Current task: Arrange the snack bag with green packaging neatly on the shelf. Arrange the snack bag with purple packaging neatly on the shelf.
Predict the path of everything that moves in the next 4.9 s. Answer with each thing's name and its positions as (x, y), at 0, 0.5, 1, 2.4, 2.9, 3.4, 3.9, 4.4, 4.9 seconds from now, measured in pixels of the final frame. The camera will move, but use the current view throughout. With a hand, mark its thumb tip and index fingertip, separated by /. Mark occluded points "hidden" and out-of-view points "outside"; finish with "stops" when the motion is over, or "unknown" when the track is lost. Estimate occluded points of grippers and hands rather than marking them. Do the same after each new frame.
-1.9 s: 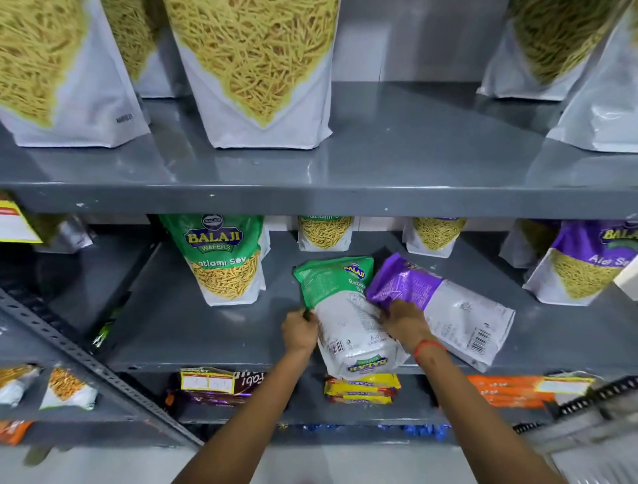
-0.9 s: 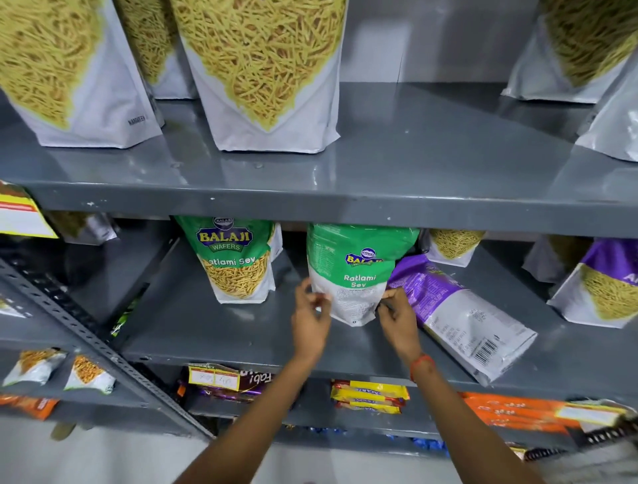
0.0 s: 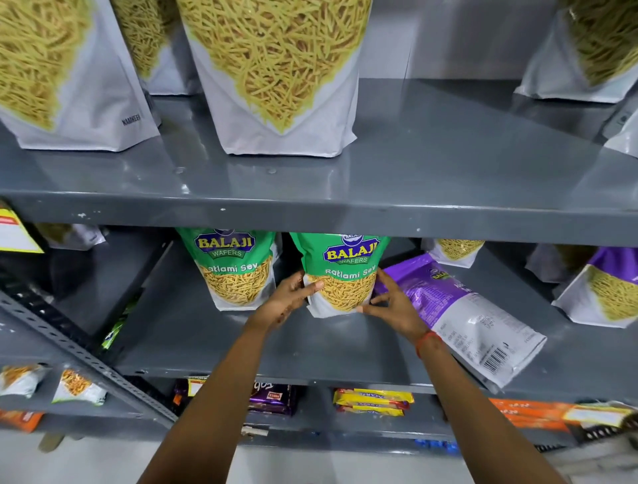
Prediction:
purple Aloo Sev snack bag: (465, 318) (465, 318) (452, 319) (482, 279) (479, 282) (502, 272) stops
purple Aloo Sev snack bag: (605, 286) (605, 286) (605, 286) (605, 286) (605, 286) (605, 286) (605, 286) (630, 289) outside
left hand: (325, 286)/(327, 272) (315, 283)/(318, 280) (378, 317)/(358, 318) (530, 310)/(469, 281) (488, 302)/(459, 277) (536, 301)/(496, 268) (609, 326)/(553, 284) (629, 357)/(600, 336) outside/(623, 343)
right hand: (358, 308)/(371, 268) (352, 306)/(369, 270) (433, 295)/(436, 280) (525, 322)/(518, 306) (494, 323)/(505, 288) (561, 303)/(579, 276) (637, 314)/outside outside outside

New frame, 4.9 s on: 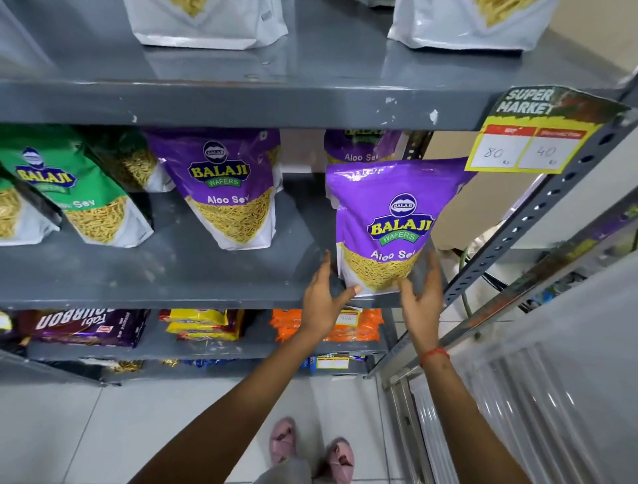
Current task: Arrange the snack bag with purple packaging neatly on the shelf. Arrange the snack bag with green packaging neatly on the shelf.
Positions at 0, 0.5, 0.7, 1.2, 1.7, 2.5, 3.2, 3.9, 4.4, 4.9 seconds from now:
green Ratlami Sev snack bag: (75, 187) (75, 187) (75, 187) (75, 187) (75, 187) (75, 187) (88, 229) (43, 232) stops
purple Aloo Sev snack bag: (223, 187) (223, 187) (223, 187) (231, 215) (239, 227) stops
purple Aloo Sev snack bag: (390, 226) (409, 248) (409, 248) (409, 248) (409, 248) (409, 248) (409, 248) (409, 248) hidden hidden
green Ratlami Sev snack bag: (18, 210) (18, 210) (18, 210) (18, 210) (18, 210) (18, 210) (18, 210) (18, 210) (18, 210) outside
left hand: (362, 286)/(333, 252) (231, 246)/(179, 224) (219, 244)/(190, 217) (224, 271)/(213, 264) (225, 284)/(218, 270) (74, 240)/(43, 223) (72, 288)/(66, 270) outside outside outside
right hand: (400, 273)/(426, 251) (261, 244)/(275, 214) (257, 242)/(279, 215) (253, 269)/(267, 249) (255, 281)/(261, 260) (111, 235)/(140, 211) (108, 278)/(128, 257) outside (4, 248)/(37, 224) outside/(1, 235)

